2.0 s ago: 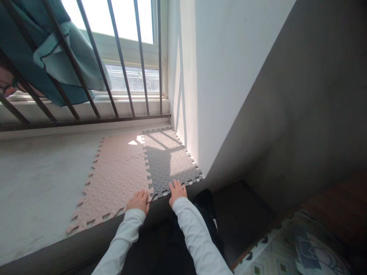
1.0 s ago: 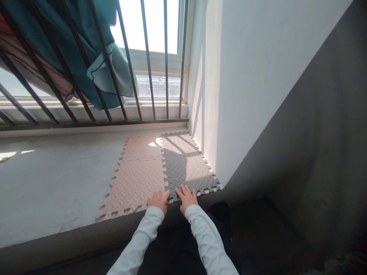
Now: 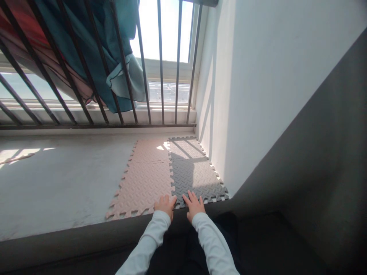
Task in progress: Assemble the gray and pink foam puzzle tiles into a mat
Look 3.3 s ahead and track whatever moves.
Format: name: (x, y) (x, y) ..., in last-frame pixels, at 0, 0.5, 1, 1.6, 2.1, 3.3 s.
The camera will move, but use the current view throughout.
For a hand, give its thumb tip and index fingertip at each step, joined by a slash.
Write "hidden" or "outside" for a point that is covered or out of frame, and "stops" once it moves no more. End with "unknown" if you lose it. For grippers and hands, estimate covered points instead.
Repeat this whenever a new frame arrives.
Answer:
left hand: (171, 214)/(176, 198) (171, 178)/(169, 171) (173, 166)/(171, 162) (169, 214)/(169, 196) (172, 210)/(169, 194) (162, 186)/(165, 184)

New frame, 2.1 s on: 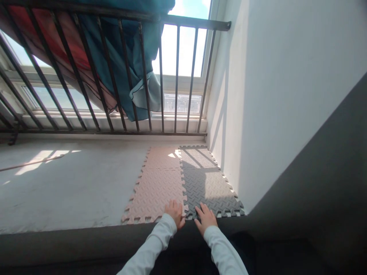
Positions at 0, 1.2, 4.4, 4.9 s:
pink foam puzzle tile: (158, 191) (156, 188) (113, 198) (84, 200)
left hand: (184, 221)/(180, 203) (175, 194)/(178, 192) (103, 225)/(119, 209) (74, 224)/(91, 210)

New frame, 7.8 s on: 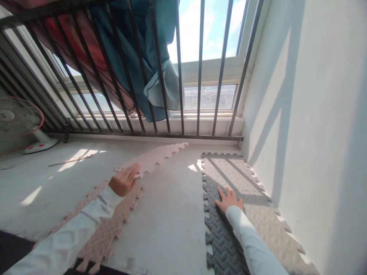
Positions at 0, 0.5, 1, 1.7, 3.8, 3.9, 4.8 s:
pink foam puzzle tile: (155, 158) (92, 222) (86, 222) (81, 224) (124, 205) stops
left hand: (134, 176)/(140, 166) (66, 274)/(86, 249) (84, 260)/(97, 239) (107, 250)/(120, 246) (211, 180)/(208, 177) (210, 179)/(208, 176) unknown
right hand: (216, 199)/(218, 187) (227, 221)/(233, 207) (238, 248)/(244, 233) (246, 259)/(246, 243) (216, 251)/(222, 229) (216, 252)/(222, 229) unknown

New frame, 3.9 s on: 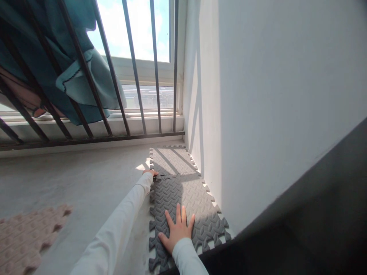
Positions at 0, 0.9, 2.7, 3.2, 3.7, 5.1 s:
gray foam puzzle tile: (172, 161) hidden hidden outside outside hidden

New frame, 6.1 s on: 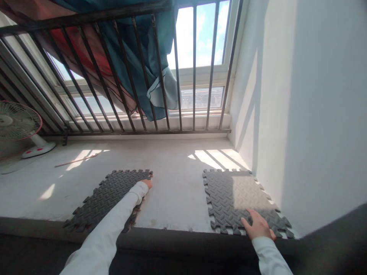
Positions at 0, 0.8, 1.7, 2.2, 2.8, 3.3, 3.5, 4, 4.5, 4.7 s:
gray foam puzzle tile: (240, 199) (240, 199) (235, 196) (236, 200) (230, 210) (154, 177) (111, 196) stops
left hand: (154, 186)/(152, 187) (162, 170)/(176, 168) (228, 235)/(232, 218) (223, 228)/(229, 223) (227, 232)/(229, 222) (133, 196)/(142, 183) (81, 218)/(100, 202) (88, 225)/(108, 209) (135, 223)/(145, 215) (134, 221)/(142, 217)
right hand: (244, 217)/(245, 209) (245, 205)/(240, 201) (284, 221)/(268, 214) (279, 228)/(274, 225) (282, 235)/(282, 233) unknown

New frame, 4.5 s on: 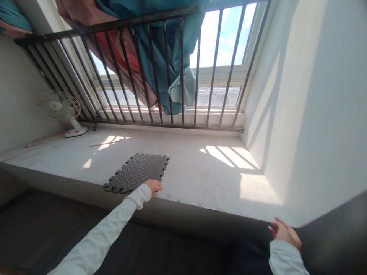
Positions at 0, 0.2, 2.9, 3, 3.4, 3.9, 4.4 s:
left hand: (155, 194)/(162, 190) (154, 193)/(159, 192) (146, 196)/(150, 180) (144, 200)/(149, 183) (134, 201)/(138, 186) (141, 196)/(142, 191) (143, 188)/(144, 180)

